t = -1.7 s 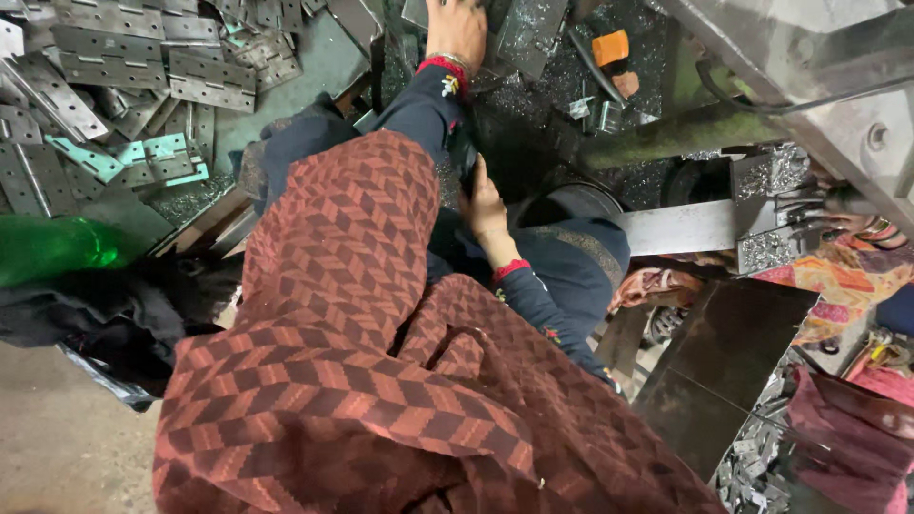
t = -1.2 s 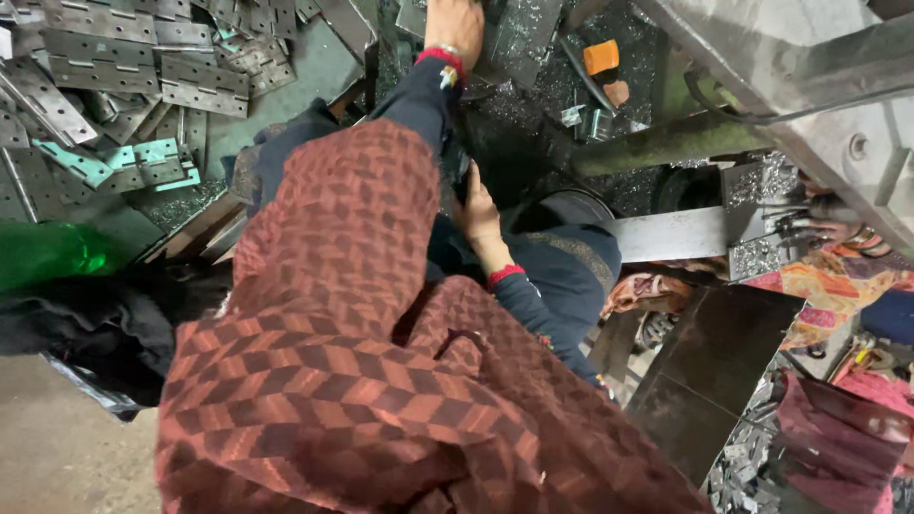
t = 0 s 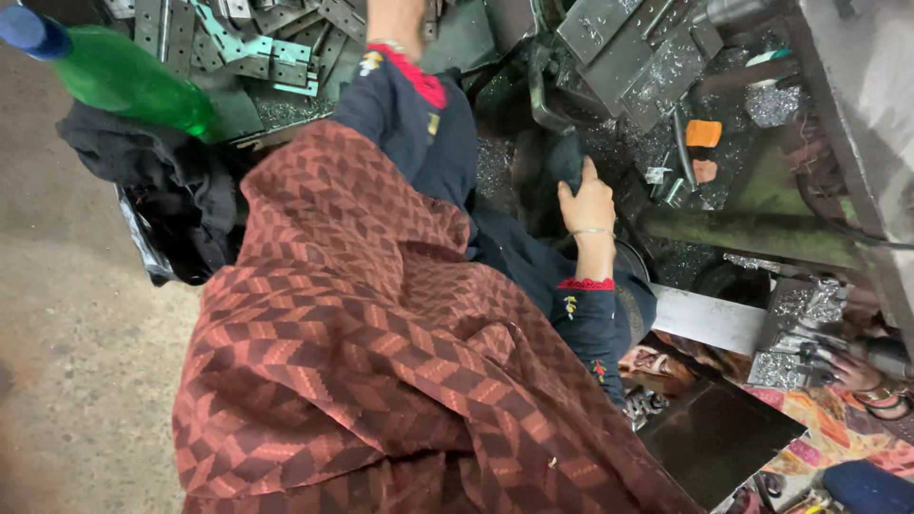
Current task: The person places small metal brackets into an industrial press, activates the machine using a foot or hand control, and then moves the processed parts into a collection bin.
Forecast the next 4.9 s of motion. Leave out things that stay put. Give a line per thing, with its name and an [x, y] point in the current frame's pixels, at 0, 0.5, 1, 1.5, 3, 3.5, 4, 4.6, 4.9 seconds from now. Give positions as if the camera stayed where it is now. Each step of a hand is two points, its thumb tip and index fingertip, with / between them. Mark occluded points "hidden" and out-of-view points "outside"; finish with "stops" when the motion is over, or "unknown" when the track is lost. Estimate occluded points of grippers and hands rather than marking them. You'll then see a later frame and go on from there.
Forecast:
black cloth-wrapped lever handle: [566, 160] [568, 162] [572, 159] [575, 153] [575, 159] [560, 167] [559, 174] [553, 181] [566, 169]
steel hinge with holes: hidden [377, 8] [560, 16] [631, 57] [613, 44] [605, 35] [605, 42] [613, 32] [614, 31]
right hand: [561, 185]/[590, 157] [562, 186]/[591, 156] [567, 184]/[597, 155] [567, 183]/[598, 154] [573, 187]/[598, 153] [549, 203]/[585, 169] [546, 206]/[583, 172] [541, 208]/[577, 176] [559, 204]/[592, 170]

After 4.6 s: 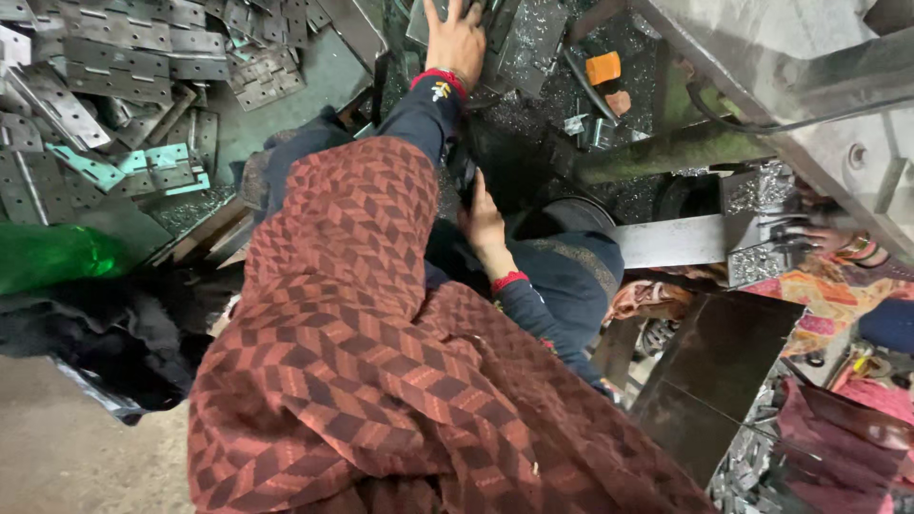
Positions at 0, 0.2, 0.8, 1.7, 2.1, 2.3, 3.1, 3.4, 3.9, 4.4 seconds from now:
black cloth-wrapped lever handle: [464, 174] [472, 159] [469, 160] [458, 156] [454, 165] [449, 176] [464, 152] [472, 141] [458, 183] [462, 165]
steel hinge with holes: [470, 14] [472, 13] [471, 9] [457, 53] [443, 88] [447, 91] [456, 57] [457, 57] [463, 50] [468, 18]
left hand: [477, 41]/[478, 28] [475, 42]/[475, 31] [477, 35]/[476, 22] [459, 91]/[455, 76] [445, 116]/[444, 100] [453, 114]/[452, 98] [451, 74]/[445, 44] [461, 85]/[458, 73] [464, 84]/[460, 75] [471, 55]/[469, 43]
right hand: [460, 205]/[484, 164] [476, 197]/[496, 154] [468, 196]/[490, 153] [463, 191]/[484, 150] [449, 199]/[479, 162] [451, 202]/[474, 178] [485, 98]/[479, 76] [470, 145]/[485, 112] [453, 219]/[480, 177] [463, 205]/[485, 165]

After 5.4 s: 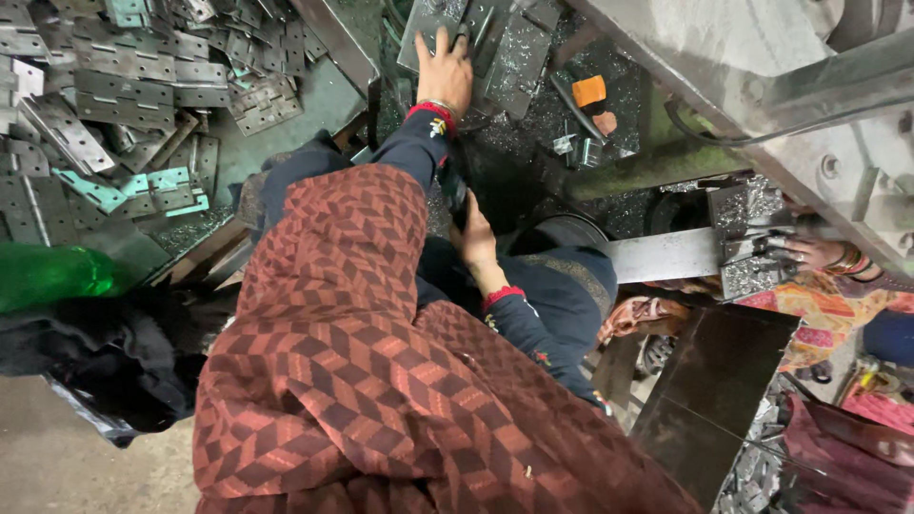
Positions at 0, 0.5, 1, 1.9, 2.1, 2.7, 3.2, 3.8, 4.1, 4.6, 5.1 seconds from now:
black cloth-wrapped lever handle: [456, 193] [454, 202] [459, 188] [465, 173] [464, 169] [467, 168] [472, 165] [473, 161] [474, 163] [481, 154] [476, 161]
steel hinge with holes: [264, 106] [264, 106] [264, 106] [253, 90] [249, 90] [253, 103] [256, 116] [441, 62] [508, 79] [488, 47] [490, 22]
left hand: [464, 74]/[461, 64] [462, 63]/[459, 51] [469, 55]/[465, 41] [273, 114]/[273, 102] [270, 118]/[271, 116] [265, 157]/[236, 127] [267, 139]/[243, 100] [400, 36]/outside [488, 103]/[497, 87] [485, 82]/[473, 68] [487, 69]/[482, 59]
right hand: [452, 224]/[473, 186] [449, 230]/[469, 189] [457, 217]/[477, 176] [467, 195]/[482, 158] [465, 193]/[480, 158] [469, 191]/[487, 155] [471, 193]/[491, 158] [472, 190]/[491, 154] [477, 193]/[492, 155] [483, 186]/[500, 147] [476, 195]/[493, 156]

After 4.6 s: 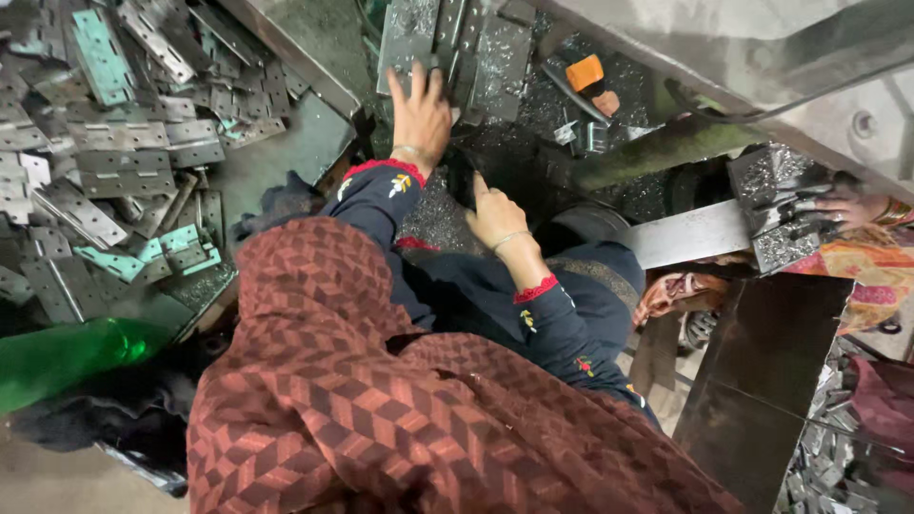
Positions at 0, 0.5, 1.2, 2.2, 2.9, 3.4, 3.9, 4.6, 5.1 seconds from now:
black cloth-wrapped lever handle: [461, 181] [459, 186] [458, 194] [456, 180] [460, 191] [457, 191] [452, 191] [452, 191] [454, 213]
steel hinge with holes: [438, 83] [442, 61] [439, 52] [437, 40] [441, 81] [432, 99] [428, 94] [430, 84] [435, 78]
left hand: [452, 109]/[438, 97] [451, 95]/[445, 85] [449, 78]/[445, 67] [452, 66]/[444, 50] [448, 110]/[442, 98] [442, 128]/[436, 114] [433, 96]/[427, 84] [443, 118]/[434, 103] [442, 109]/[436, 95]
right hand: [470, 214]/[480, 171] [466, 221]/[477, 178] [463, 227]/[475, 183] [464, 214]/[475, 172] [470, 223]/[481, 180] [467, 222]/[478, 178] [467, 183]/[487, 146] [464, 145]/[461, 115] [456, 247]/[470, 195]

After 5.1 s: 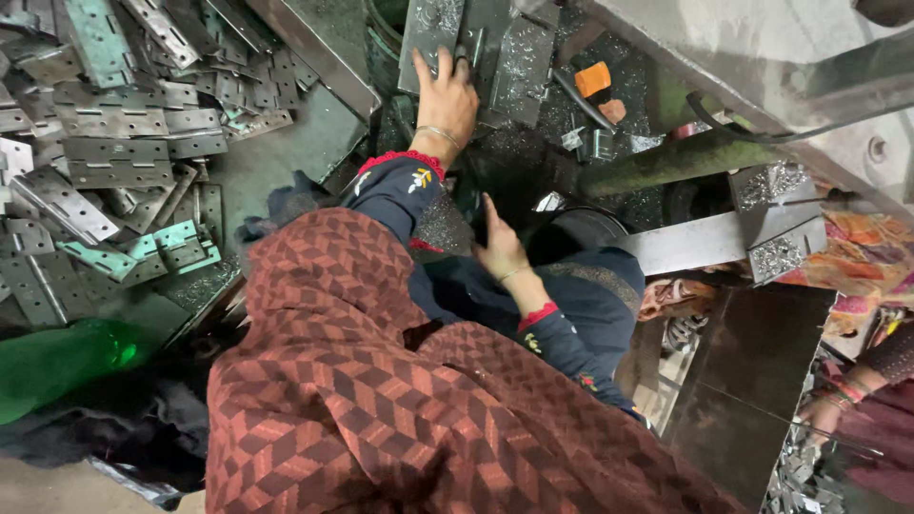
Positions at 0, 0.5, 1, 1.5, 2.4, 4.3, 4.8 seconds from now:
black cloth-wrapped lever handle: [473, 207] [471, 211] [473, 210] [478, 214] [485, 174] [435, 165] [430, 160]
steel hinge with holes: [461, 66] [462, 55] [459, 56] [468, 47] hidden hidden hidden
left hand: [464, 98]/[458, 83] [468, 79]/[461, 65] [464, 83]/[460, 72] [481, 74]/[471, 50] [208, 142]/[184, 123] unknown
right hand: [472, 241]/[488, 189] [471, 245]/[486, 194] [472, 248]/[488, 196] [478, 254]/[493, 205] [476, 183]/[485, 170] [442, 179]/[455, 145] [441, 178]/[452, 148]

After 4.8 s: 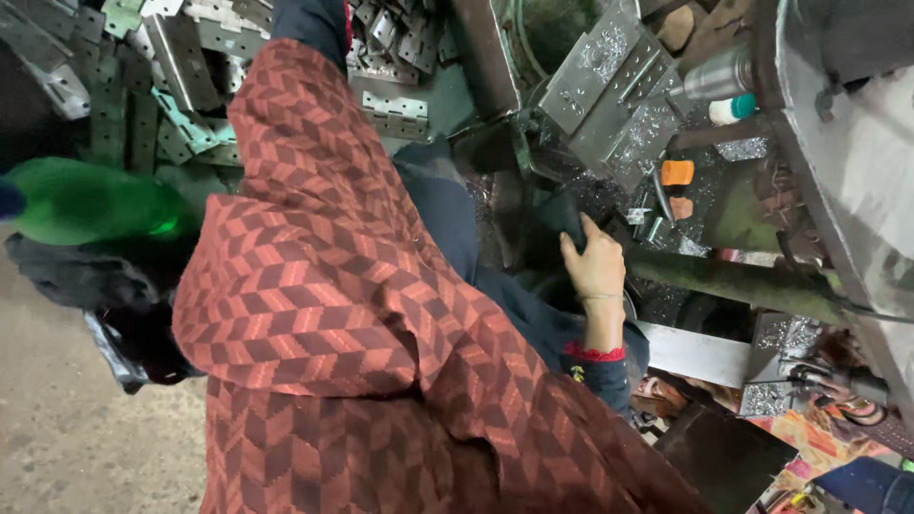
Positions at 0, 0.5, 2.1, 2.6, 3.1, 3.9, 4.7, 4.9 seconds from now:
black cloth-wrapped lever handle: [563, 217] [567, 214] [565, 224] [578, 242] [592, 260] [592, 260] [592, 260] [597, 235]
steel hinge with holes: hidden hidden hidden hidden hidden [410, 84] outside [575, 35]
right hand: [562, 236]/[583, 214] [563, 230]/[585, 210] [552, 235]/[575, 224] [493, 325]/[505, 268] outside outside [574, 398]/[583, 378] [628, 325]/[651, 308]

